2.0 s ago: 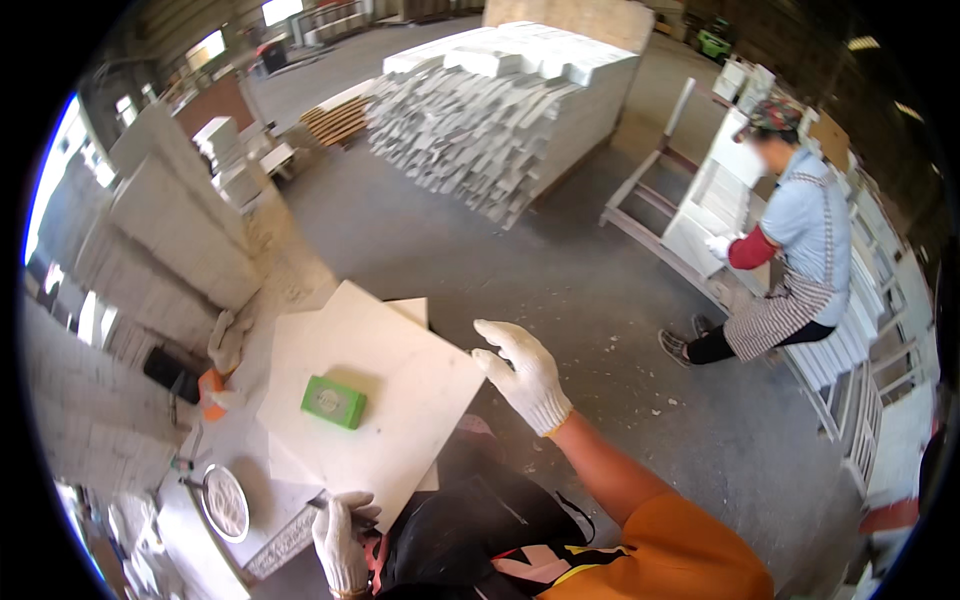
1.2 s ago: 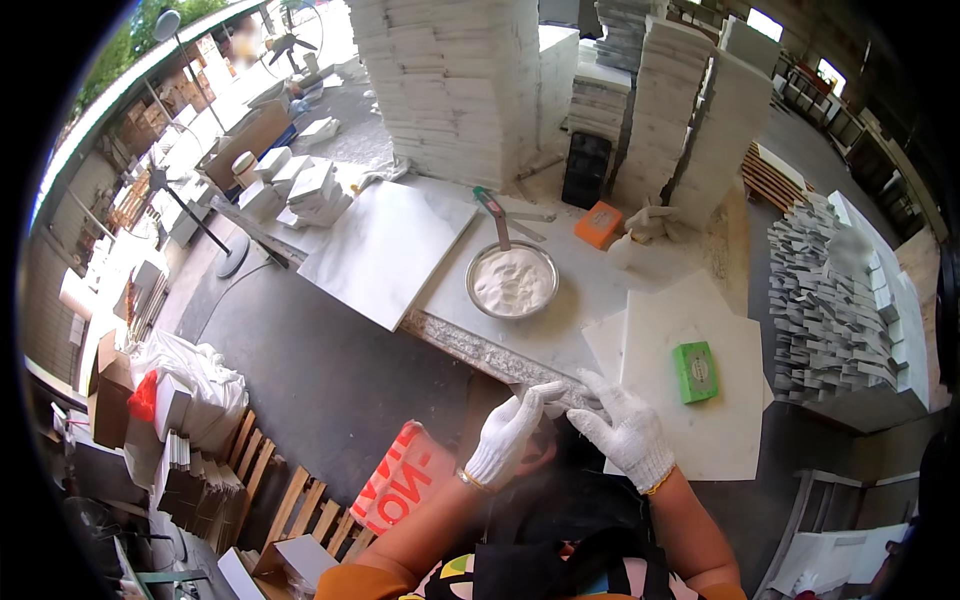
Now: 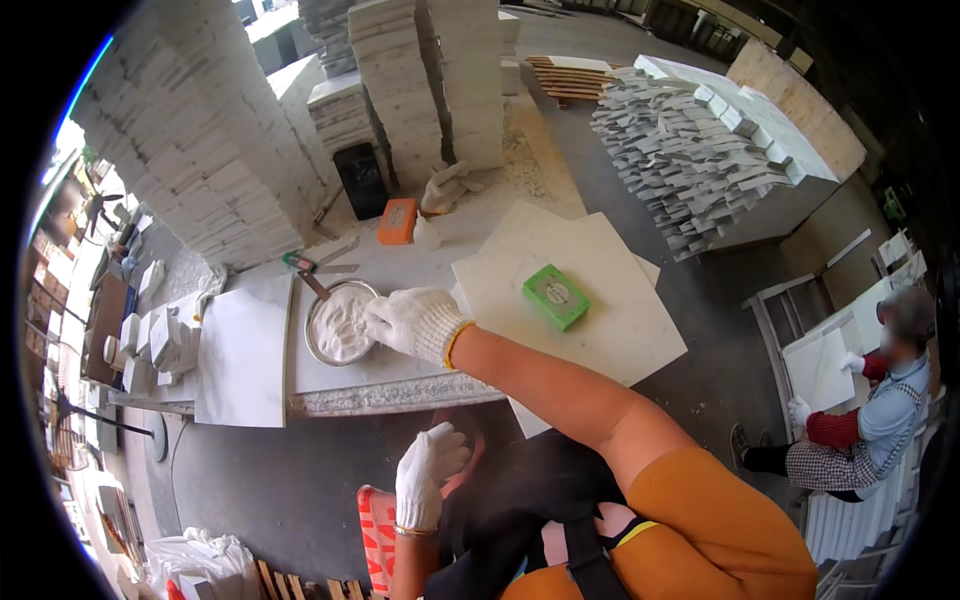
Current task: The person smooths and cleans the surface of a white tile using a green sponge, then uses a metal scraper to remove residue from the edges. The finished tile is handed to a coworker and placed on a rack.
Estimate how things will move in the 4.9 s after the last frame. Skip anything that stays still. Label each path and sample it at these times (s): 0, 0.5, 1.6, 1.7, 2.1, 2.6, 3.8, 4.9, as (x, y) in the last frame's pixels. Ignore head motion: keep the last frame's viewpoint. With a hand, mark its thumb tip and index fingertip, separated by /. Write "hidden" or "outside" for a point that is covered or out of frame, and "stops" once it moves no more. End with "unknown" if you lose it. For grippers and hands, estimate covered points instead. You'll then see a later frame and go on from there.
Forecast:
white square marble tile: (570, 318) (570, 318) (570, 322) (568, 323) (571, 310) (575, 296) (772, 316) (782, 291)
green sponge block: (557, 297) (527, 281) (473, 206) stops
left hand: (429, 434)/(448, 429) (477, 427)/(488, 424) (477, 372)/(483, 385) (479, 366)/(483, 378) (500, 348)/(498, 350) (491, 342)/(494, 335) (670, 287)/(686, 314) (704, 255)/(709, 286)
right hand: (378, 324)/(384, 310) (525, 303)/(522, 270) (633, 312)/(641, 305) (626, 309)/(635, 312) (638, 294)/(628, 314) (673, 266)/(633, 300) (844, 378)/(802, 362) (844, 350)/(811, 341)

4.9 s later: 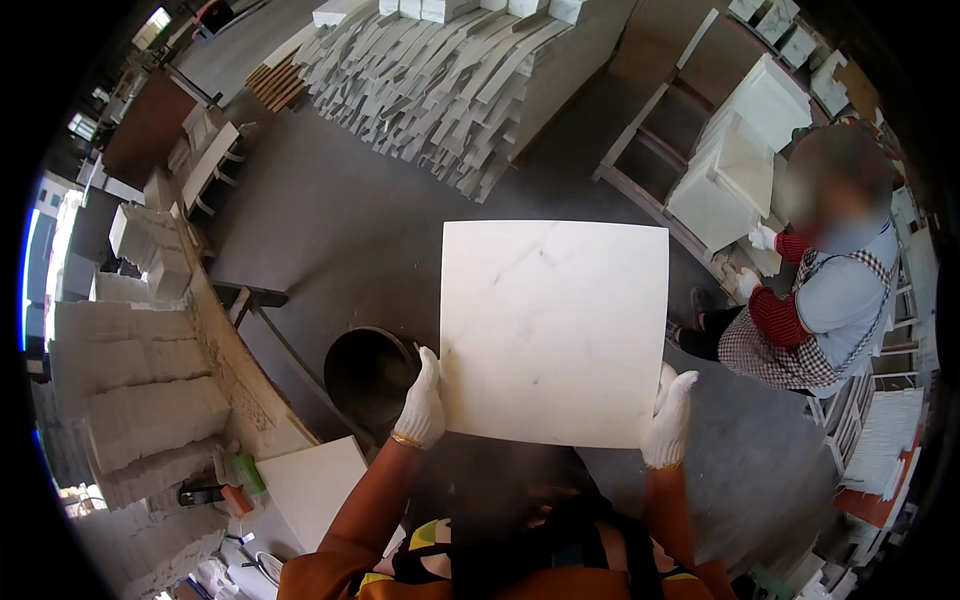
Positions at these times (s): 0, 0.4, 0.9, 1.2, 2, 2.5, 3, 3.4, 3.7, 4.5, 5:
white square marble tile: (552, 333) (585, 291) (637, 252) (637, 249) (589, 218) (635, 156) (613, 145) (625, 109) (612, 106) (636, 106) (652, 107)
left hand: (420, 348)/(461, 351) (458, 286)/(499, 301) (530, 233)/(564, 261) (567, 226)/(571, 245) (574, 178)/(576, 187) (617, 151)/(616, 156) (598, 131)/(593, 138) (612, 97)/(613, 105) (594, 95)/(596, 99) (612, 92)/(623, 96) (635, 81)/(629, 90)
right hand: (700, 372)/(643, 352) (719, 335)/(667, 323) (746, 276)/(698, 277) (725, 269)/(686, 274) (623, 267)/(621, 273) (677, 225)/(669, 237) (753, 197)/(745, 203) (774, 197)/(769, 202) (774, 210)/(776, 225) (718, 162)/(712, 167) (755, 183)/(746, 189)

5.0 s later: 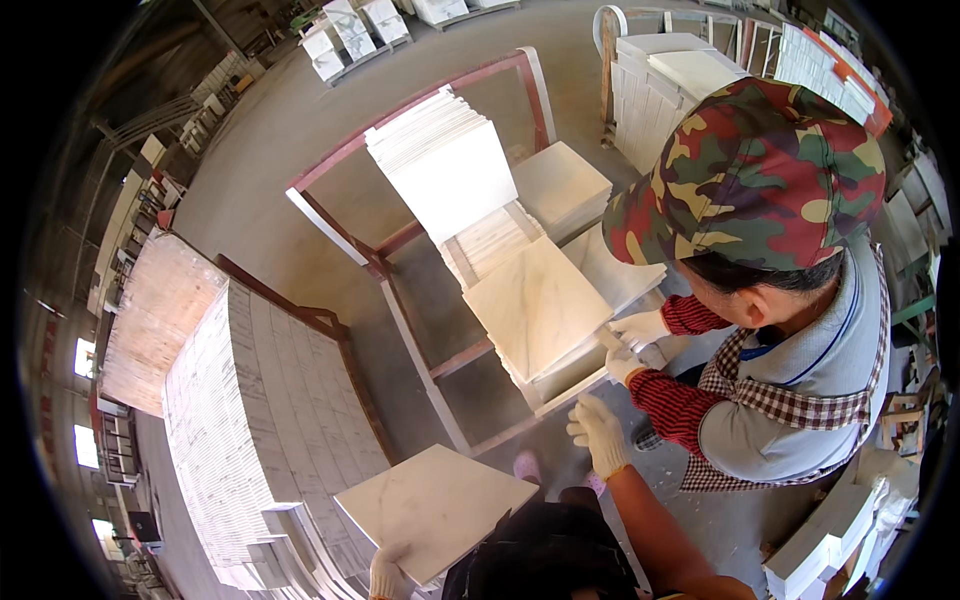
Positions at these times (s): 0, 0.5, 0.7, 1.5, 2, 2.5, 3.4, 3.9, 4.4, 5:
white square marble tile: (435, 508) (446, 518) (443, 500) (449, 478) (433, 490) (446, 504) (449, 535) (419, 521) (436, 501) (488, 524)
left hand: (404, 548)/(409, 531) (430, 549)/(426, 537) (425, 529)/(422, 520) (415, 513)/(413, 505) (422, 537)/(417, 523) (427, 551)/(428, 532) (429, 573)/(437, 559) (393, 567)/(400, 543) (390, 554)/(412, 534) (427, 547)/(447, 534)
right hand: (581, 408)/(579, 398) (585, 264)/(598, 249) (587, 255)/(597, 244) (573, 248)/(581, 238) (539, 336)/(539, 327) (560, 470)/(552, 477) (497, 507)/(487, 504) (473, 508)/(464, 495) (477, 499)/(471, 486) (527, 549)/(527, 535)

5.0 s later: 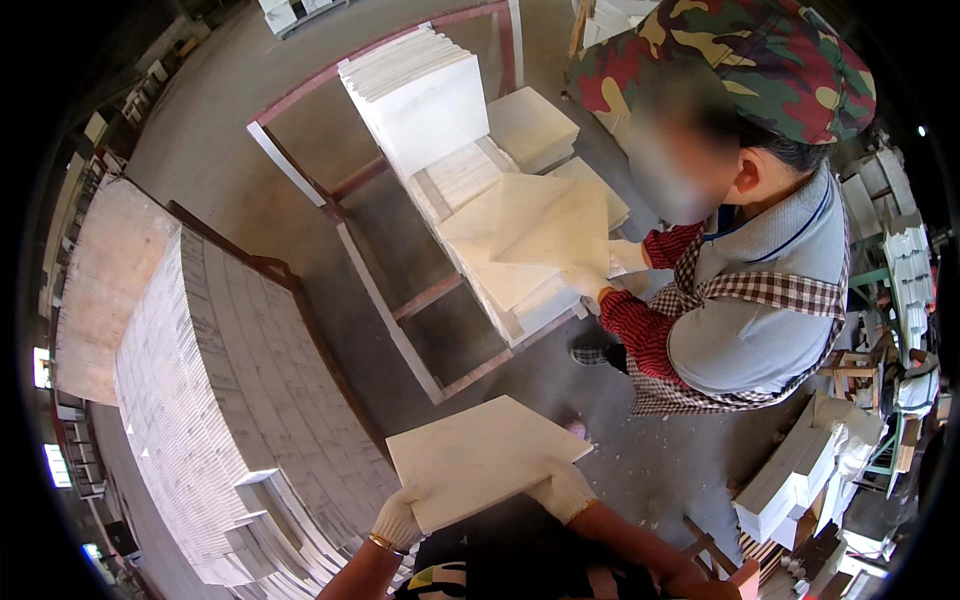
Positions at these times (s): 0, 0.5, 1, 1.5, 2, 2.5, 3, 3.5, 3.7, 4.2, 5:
white square marble tile: (485, 457) (556, 484) (670, 521) (738, 499) (784, 477) (804, 425) (801, 342) (771, 262) (747, 235) (669, 167) (531, 98)
left hand: (425, 491)/(440, 475) (505, 505)/(514, 496) (662, 530)/(653, 508) (719, 495)/(715, 493) (765, 470)/(757, 469) (784, 431)/(786, 426) (784, 362)/(781, 358) (768, 301)/(762, 296) (748, 274)/(738, 271) (694, 264)/(687, 260) (718, 239)/(707, 249)
right hand: (530, 479)/(526, 465) (607, 499)/(598, 489) (689, 547)/(687, 531) (746, 534)/(746, 523) (787, 515)/(787, 505) (815, 453)/(815, 439) (824, 360)/(818, 352) (793, 256)/(779, 250) (766, 221)/(753, 216) (695, 159)/(678, 156) (555, 95)/(547, 94)

